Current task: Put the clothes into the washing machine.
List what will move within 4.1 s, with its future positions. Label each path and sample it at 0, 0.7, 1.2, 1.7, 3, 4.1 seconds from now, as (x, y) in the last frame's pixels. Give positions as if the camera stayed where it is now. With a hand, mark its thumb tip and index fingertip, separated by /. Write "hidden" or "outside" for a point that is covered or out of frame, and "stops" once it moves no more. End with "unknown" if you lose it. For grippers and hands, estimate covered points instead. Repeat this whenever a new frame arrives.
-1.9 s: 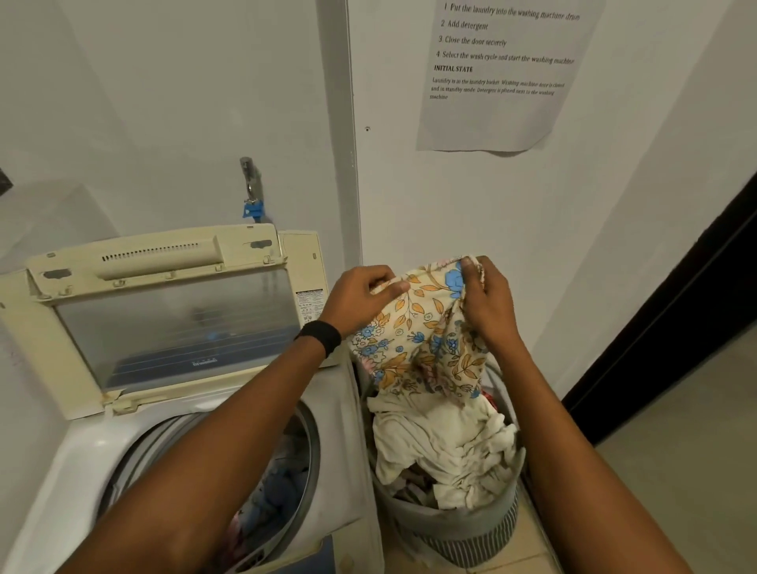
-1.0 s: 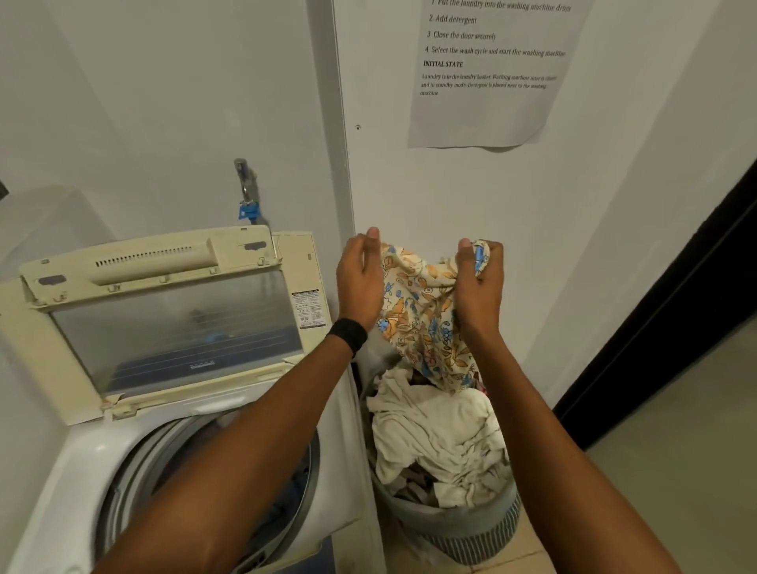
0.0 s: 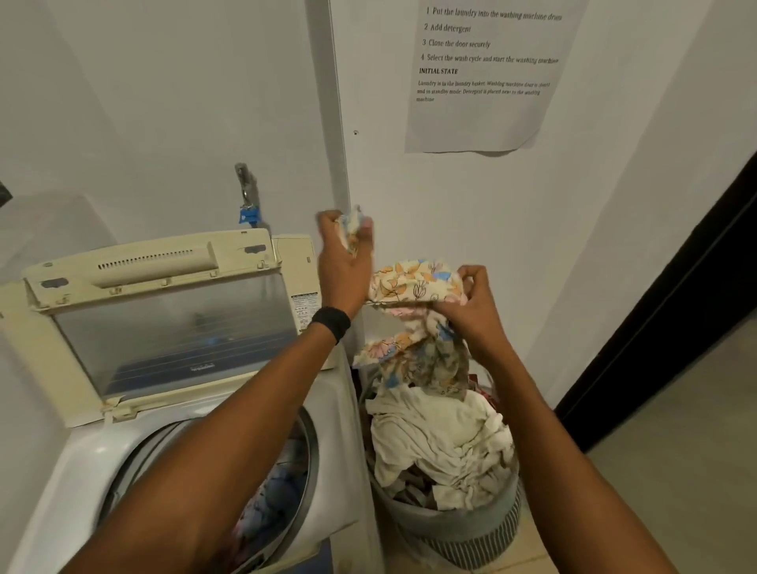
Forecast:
floral patterned cloth: (416, 314) (408, 294) (296, 320) (185, 425) hidden hidden
crumpled white garment: (440, 443) (440, 443) (440, 443) (440, 443) (430, 430) (440, 398)
left hand: (365, 220)/(347, 219) (357, 248)/(356, 255) (269, 309)/(280, 293) (162, 426)/(160, 431) (363, 404)/(370, 399) (418, 352)/(398, 353)
right hand: (426, 307)/(450, 282) (444, 319)/(453, 297) (303, 297)/(294, 299) (188, 416)/(200, 393) (396, 420)/(396, 407) (466, 323)/(466, 323)

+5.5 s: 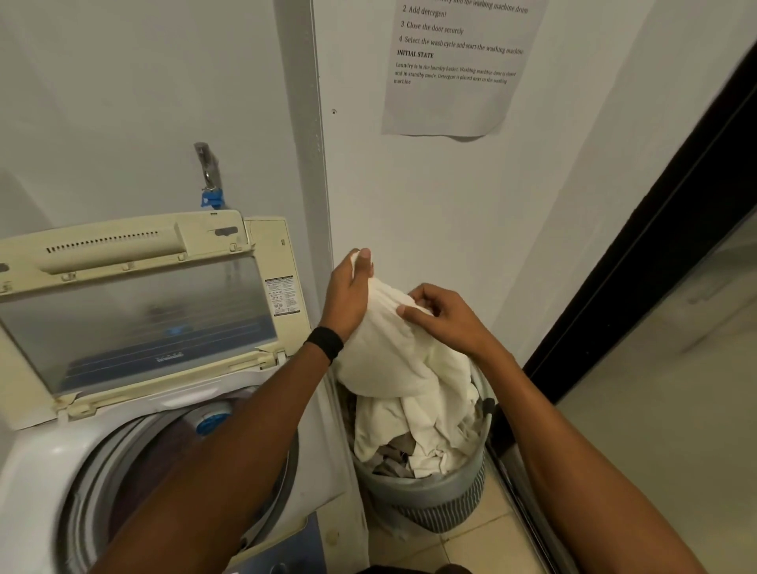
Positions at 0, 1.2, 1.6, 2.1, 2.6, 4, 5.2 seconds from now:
crumpled white garment: (405, 361) (403, 356) (408, 347) (399, 351) (400, 348) (415, 324) (111, 386)
left hand: (366, 252)/(374, 270) (381, 252)/(379, 277) (367, 246)/(368, 270) (367, 245)/(361, 270) (394, 256)/(386, 267) (405, 245)/(407, 223) (164, 359)/(143, 355)
right hand: (399, 306)/(409, 314) (396, 289)/(408, 293) (433, 275)/(433, 285) (409, 323)/(422, 323) (414, 296)/(401, 264) (418, 250)/(430, 243) (199, 339)/(205, 316)

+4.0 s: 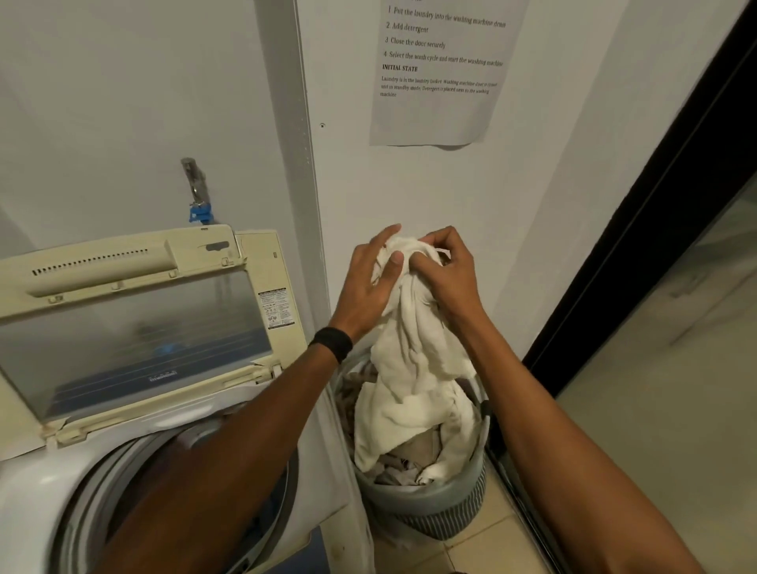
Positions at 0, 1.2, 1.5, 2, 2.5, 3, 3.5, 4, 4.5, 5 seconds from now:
crumpled white garment: (414, 331) (152, 392) (154, 492) (182, 536) stops
cream white towel: (396, 424) (396, 424) (396, 424) (396, 424) (395, 404) (401, 379) (419, 367) (405, 388) (386, 338) (402, 367)
left hand: (398, 253)/(399, 231) (160, 379)/(138, 376) (131, 486)/(128, 469) (241, 415)/(243, 397) (376, 407)/(371, 391) (394, 346)/(384, 341) (403, 357)/(400, 333) (390, 311)/(374, 332) (353, 214)/(349, 246) (383, 248)/(374, 279)
right hand: (411, 258)/(422, 250) (195, 356)/(200, 332) (155, 456)/(159, 427) (261, 409)/(260, 407) (409, 392)/(404, 387) (377, 406)/(390, 363) (434, 316)/(431, 327) (388, 343)/(386, 311) (405, 292)/(419, 288) (389, 284)/(411, 306)

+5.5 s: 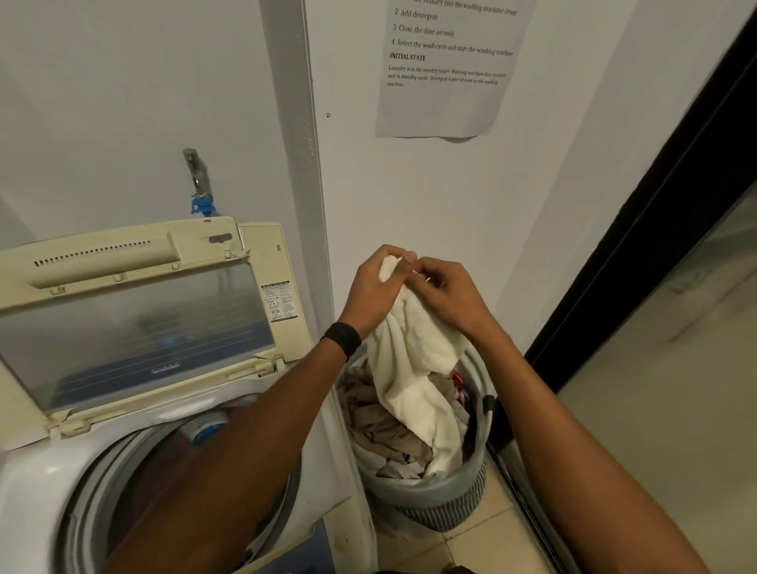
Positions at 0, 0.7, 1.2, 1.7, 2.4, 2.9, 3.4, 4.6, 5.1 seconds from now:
cream white towel: (416, 361) (410, 354) (408, 351) (429, 306) (410, 286) (305, 303) (115, 433) (219, 482) (219, 482)
beige garment: (378, 420) (378, 420) (378, 420) (378, 420) (378, 420) (378, 420) (378, 420) (405, 391) (404, 374)
left hand: (413, 255)/(411, 265) (415, 253)/(404, 257) (370, 218)/(378, 239) (375, 235)/(376, 233) (359, 242)/(348, 262) (284, 304)/(281, 292) (102, 443)/(105, 433) (374, 397)/(377, 383) (407, 341)/(406, 345)
right hand: (405, 270)/(402, 282) (412, 251)/(413, 254) (365, 341)/(384, 286) (421, 280)/(440, 254) (437, 293)/(458, 283) (331, 278)/(320, 269) (150, 420)/(174, 379) (427, 378)/(421, 366) (394, 381)/(405, 355)

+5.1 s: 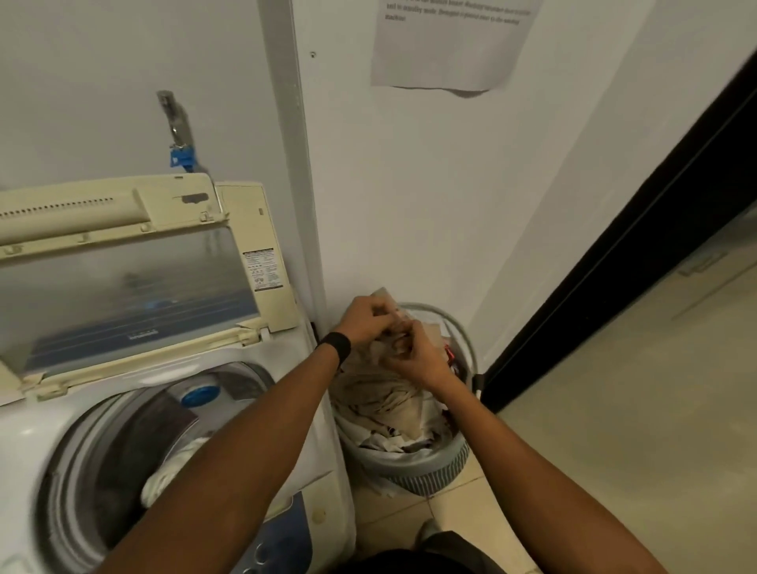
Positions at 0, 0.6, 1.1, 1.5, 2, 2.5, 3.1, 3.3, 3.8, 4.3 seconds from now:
beige garment: (388, 361) (384, 351) (403, 322) (389, 323) (402, 342) (403, 334) (393, 328) (415, 321) (384, 309) (385, 311)
left hand: (398, 318)/(396, 322) (401, 279)/(389, 272) (375, 302)/(369, 312) (392, 276)/(384, 263) (383, 231)/(388, 248) (336, 203)/(349, 226) (339, 199)/(345, 230) (382, 225)/(388, 239) (330, 200)/(337, 234) (363, 207)/(358, 240)
right hand: (382, 359)/(395, 332) (402, 305)/(403, 272) (451, 278)/(465, 277) (393, 274)/(398, 275) (379, 264)/(379, 273) (418, 269)/(414, 273) (404, 289)/(420, 315) (413, 251)/(426, 278) (417, 282)/(424, 304) (396, 286)/(413, 306)

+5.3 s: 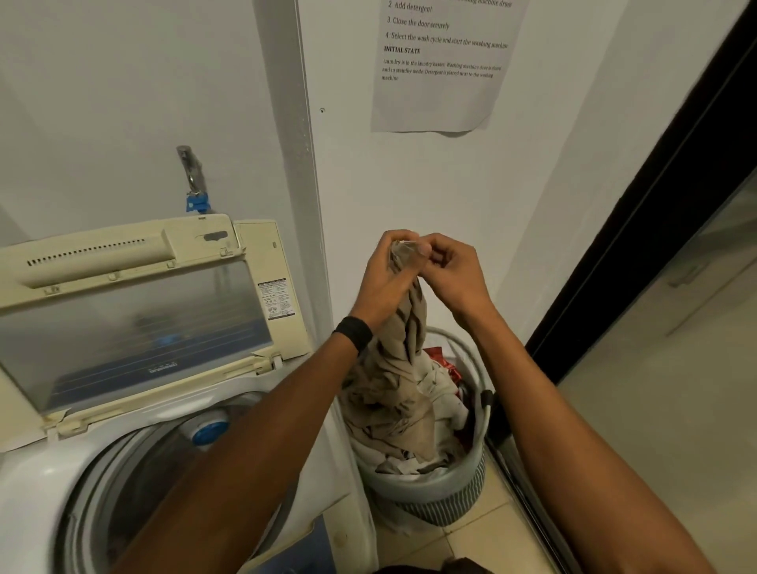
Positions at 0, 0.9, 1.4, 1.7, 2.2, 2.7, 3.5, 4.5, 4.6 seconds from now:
beige garment: (400, 331) (432, 298) (393, 275) (306, 295) (119, 459) (194, 522) (194, 522) hidden hidden
beige garment: hidden (378, 419) (378, 419) (378, 419) (378, 419) (378, 419) (385, 400) (383, 360) (386, 346)
left hand: (419, 246)/(414, 247) (424, 234)/(419, 222) (358, 230)/(361, 236) (296, 279)/(303, 284) (140, 439)/(117, 416) (234, 410)/(233, 392) (360, 353)/(361, 360) (357, 235)/(358, 262) (340, 231)/(346, 252)
right hand: (410, 254)/(407, 251) (419, 251)/(428, 233) (431, 305)/(434, 284) (317, 294)/(330, 253) (153, 464)/(153, 408) (270, 403)/(267, 389) (384, 349)/(382, 348) (401, 309)/(400, 315) (421, 275)/(418, 282)

